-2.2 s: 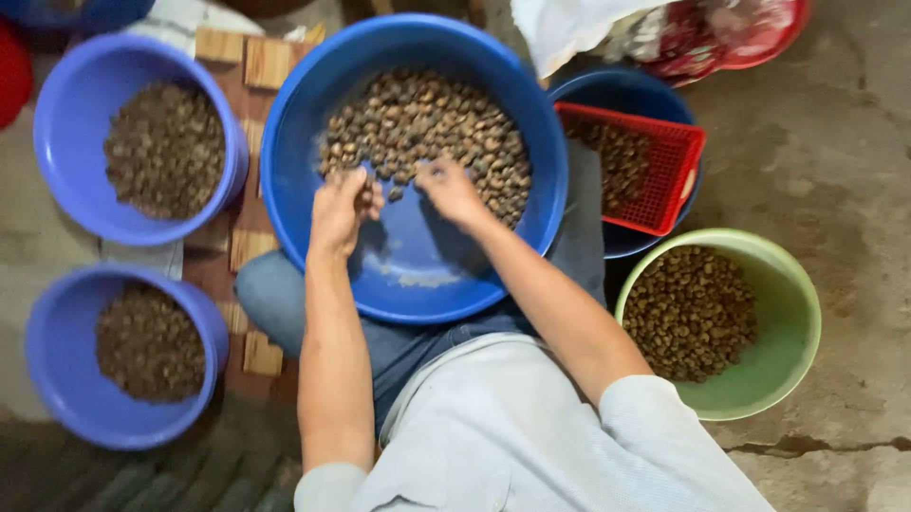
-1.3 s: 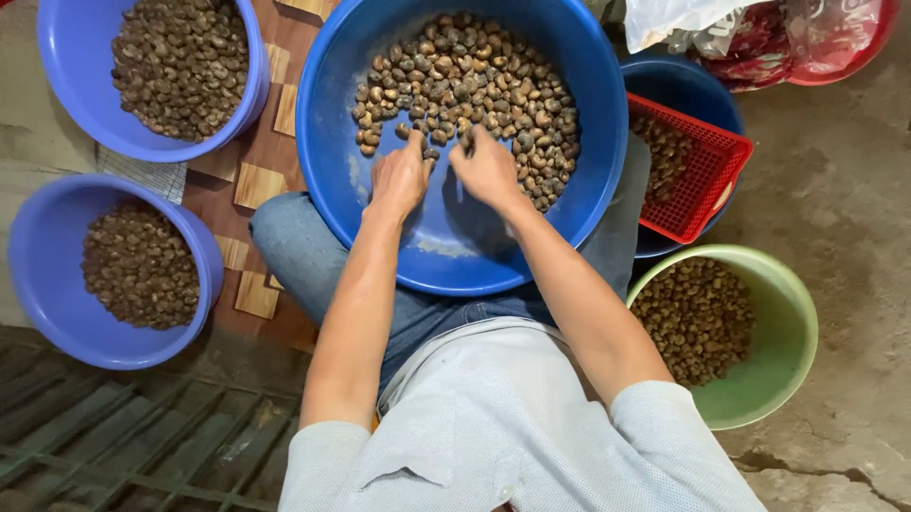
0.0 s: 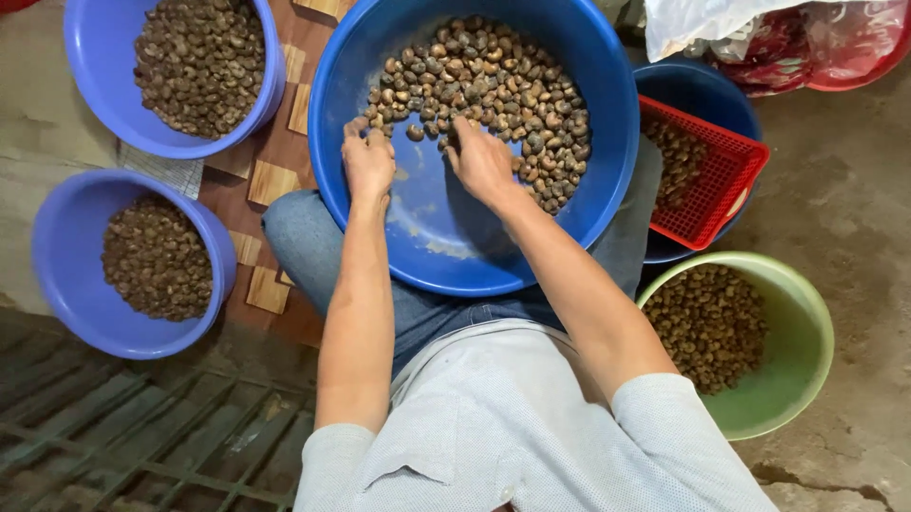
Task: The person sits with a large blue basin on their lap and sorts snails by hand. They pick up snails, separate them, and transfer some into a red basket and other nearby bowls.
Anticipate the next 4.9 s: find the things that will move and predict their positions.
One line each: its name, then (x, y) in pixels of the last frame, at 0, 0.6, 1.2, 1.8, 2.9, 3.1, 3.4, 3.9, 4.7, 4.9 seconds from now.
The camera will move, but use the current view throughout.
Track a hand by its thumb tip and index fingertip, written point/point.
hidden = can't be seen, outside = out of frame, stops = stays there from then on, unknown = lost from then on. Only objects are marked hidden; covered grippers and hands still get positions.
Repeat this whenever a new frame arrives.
handful of snails: hidden hidden hidden hidden (419, 137) (418, 127) hidden hidden (384, 126) (391, 127)
left hand: (370, 129)/(368, 120) (412, 128)/(415, 120) (405, 126)/(396, 107) (424, 129)/(413, 116) (420, 106)/(422, 113) (411, 94)/(422, 108) (437, 122)/(430, 115) (444, 132)/(427, 119) (401, 127)/(394, 129) (398, 128)/(391, 125)
right hand: (449, 149)/(455, 138) (469, 117)/(459, 112) (498, 106)/(481, 120) (484, 127)/(474, 126) (465, 136)/(478, 121) (467, 145)/(481, 132) (473, 117)/(472, 126) (494, 109)/(483, 124) (459, 146)/(462, 141) (424, 166)/(431, 148)

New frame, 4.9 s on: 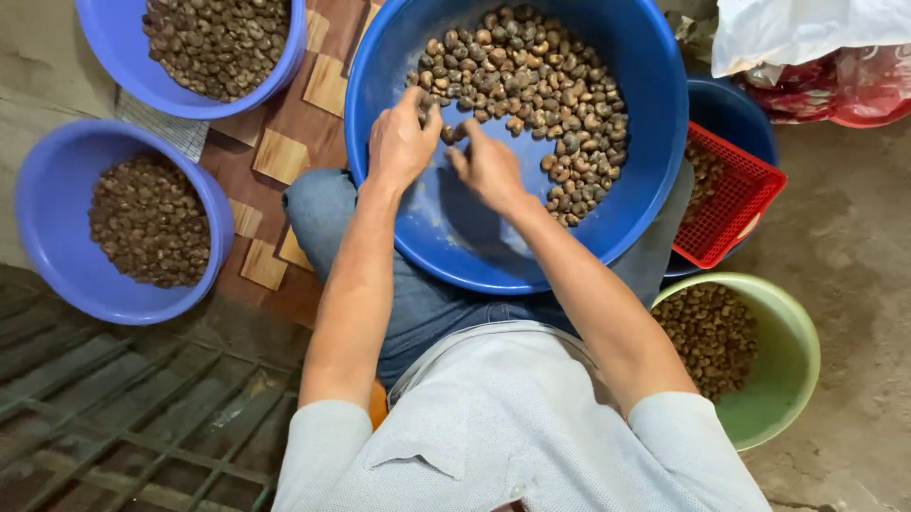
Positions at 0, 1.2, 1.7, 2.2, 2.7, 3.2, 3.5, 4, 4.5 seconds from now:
large blue basin: (515, 125) (515, 125) (515, 125) (515, 125) (515, 125) (515, 125) (515, 125) (515, 125) (511, 148)
handful of snails: (510, 136) (523, 128) (486, 149) (469, 161) (478, 149) (639, 135) (699, 177) (670, 200) hidden
handful of snails: (426, 111) hidden hidden (479, 162) hidden hidden hidden hidden hidden
left hand: (432, 113)/(426, 109) (460, 138)/(453, 128) (446, 128)/(439, 123) (493, 160)/(497, 152) (476, 138)/(477, 128) (463, 124)/(465, 125) (465, 126)/(467, 131) (468, 141)/(472, 145) (481, 304)/(478, 267)
right hand: (451, 155)/(460, 138) (532, 90)/(517, 104) (499, 111)/(484, 125) (469, 118)/(453, 136) (487, 107)/(470, 126) (678, 93)/(641, 94) (741, 158)/(713, 152) (705, 183)/(684, 186) (672, 160)/(662, 151)

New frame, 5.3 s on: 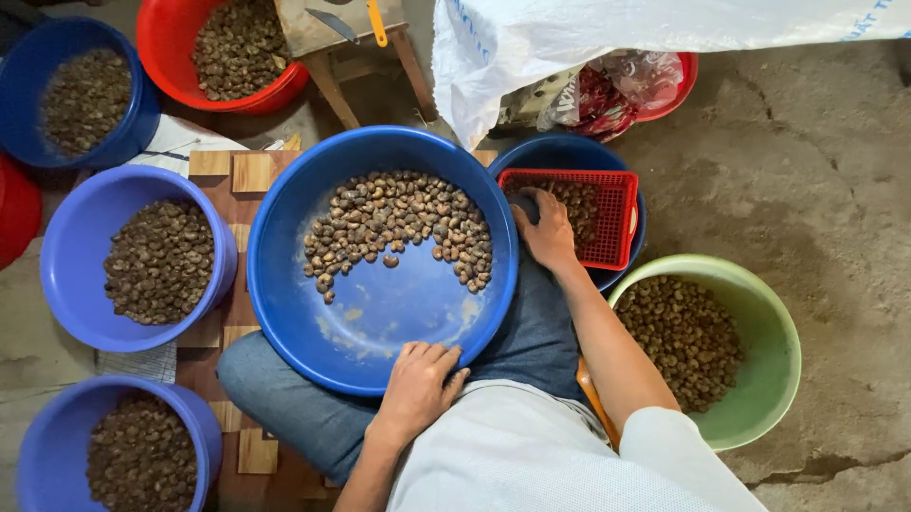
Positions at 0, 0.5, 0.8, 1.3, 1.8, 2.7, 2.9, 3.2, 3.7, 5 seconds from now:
left hand: (464, 373)/(459, 348) (335, 278)/(317, 257) (326, 277)/(309, 260) (324, 275)/(302, 258) (333, 279)/(323, 274) (369, 242)/(378, 246) (380, 252)/(385, 249) (364, 240)/(374, 235) (399, 263)/(389, 257) (400, 255)/(396, 248)
right hand: (513, 212)/(523, 194) (511, 208)/(525, 194) (509, 214)/(520, 198) (508, 213)/(520, 200) (509, 214)/(523, 198) (409, 248)/(410, 237) (412, 252)/(406, 238) (406, 224)/(411, 226) (418, 221)/(426, 220) (430, 222)/(422, 226)

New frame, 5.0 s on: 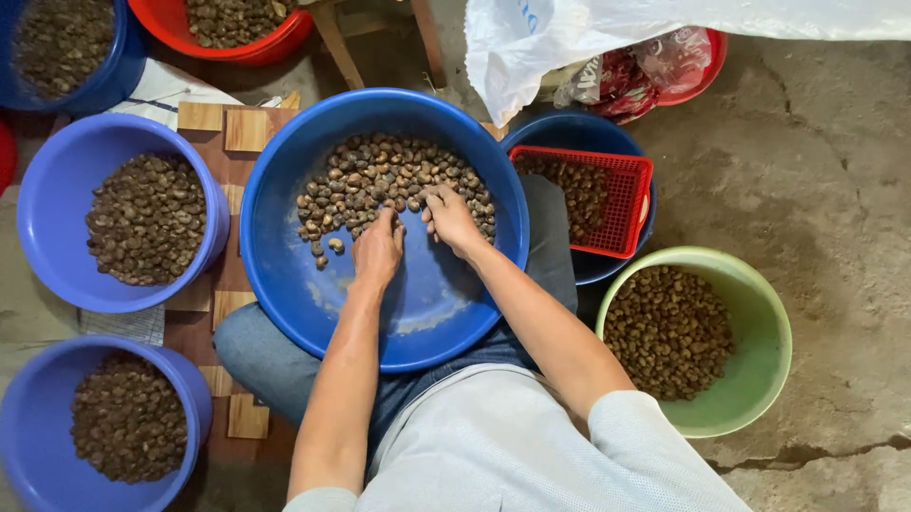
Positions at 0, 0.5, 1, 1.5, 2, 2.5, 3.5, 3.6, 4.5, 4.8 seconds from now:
handful of snails: hidden (375, 230) (379, 236) (378, 235) hidden hidden (358, 229) (353, 228) (362, 232) (361, 233)
left hand: (398, 227)/(394, 220) (369, 209)/(375, 211) (381, 209)/(378, 219) (376, 215)/(377, 216) (370, 221)/(369, 217) (377, 230)/(370, 227) (349, 214)/(360, 206) (339, 202)/(357, 206) (354, 200)/(355, 211) (367, 219)/(364, 222)
right hand: (432, 195)/(422, 198) (424, 214)/(431, 208) (414, 221)/(420, 205) (407, 226)/(413, 213) (399, 226)/(405, 218) (402, 187)/(408, 209) (400, 219)/(405, 199) (391, 221)/(402, 215) (415, 228)/(416, 202) (410, 190)/(405, 192)

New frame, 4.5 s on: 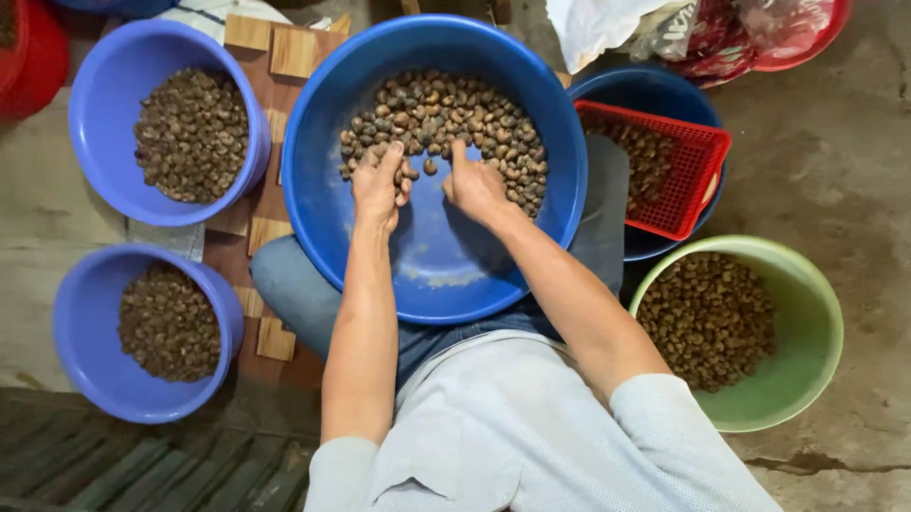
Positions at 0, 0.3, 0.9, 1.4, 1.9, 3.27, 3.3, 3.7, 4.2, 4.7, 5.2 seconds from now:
handful of snails: (400, 179) (398, 180) (395, 181) (392, 182) (433, 195) (635, 223) (634, 223) (648, 193) hidden hidden hidden
left hand: (395, 143)/(395, 156) (405, 165)/(401, 169) (421, 169)/(408, 168) (388, 151)/(385, 153) (430, 184)/(432, 173) (404, 175)/(407, 179) (404, 175)/(407, 179) (431, 178)/(432, 179) (478, 213)/(473, 201) (470, 203)/(462, 197) (449, 179)/(449, 176)
right hand: (452, 182)/(457, 153) (456, 139)/(450, 141) (432, 163)/(441, 155) (425, 174)/(425, 180) (426, 155)/(424, 178) (657, 201)/(648, 209) (654, 206)/(646, 213) (667, 161)/(666, 175) (531, 172)/(527, 161) (498, 207)/(497, 202) (497, 207)/(494, 201)

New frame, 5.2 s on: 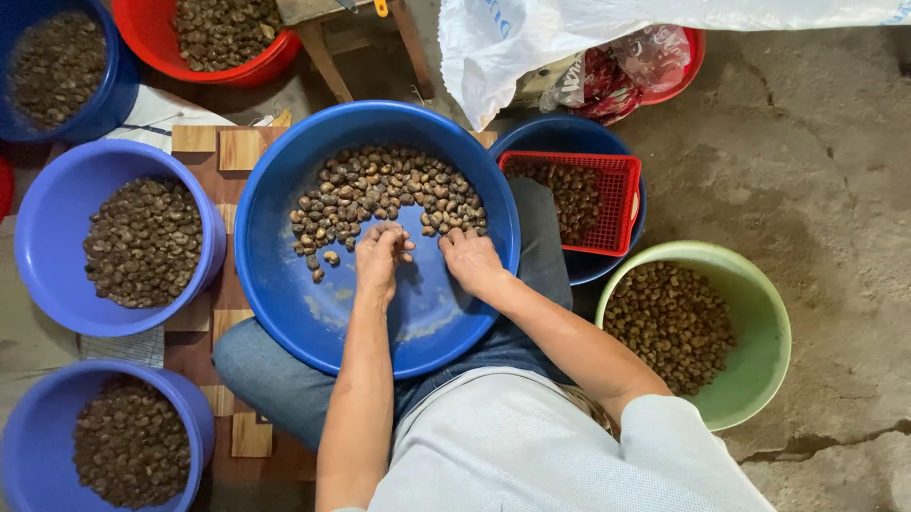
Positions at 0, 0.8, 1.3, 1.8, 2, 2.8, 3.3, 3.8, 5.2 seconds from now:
handful of snails: (399, 246) (405, 246) (437, 252) (429, 251) (426, 250) (412, 247) (409, 242) (411, 245) (426, 250)
left hand: (398, 231)/(398, 228) (408, 242)/(413, 234) (453, 255)/(439, 257) (443, 271)/(439, 261) (446, 266)/(444, 261) (413, 230)/(410, 231) (409, 227)/(414, 218) (410, 228)/(411, 225) (442, 258)/(434, 255)
right hand: (450, 249)/(446, 244) (449, 259)/(443, 242) (442, 207)/(443, 222) (440, 241)/(446, 237) (444, 237)/(447, 222) (458, 249)/(453, 240) (457, 263)/(452, 251) (448, 258)/(446, 254) (443, 218)/(445, 229)

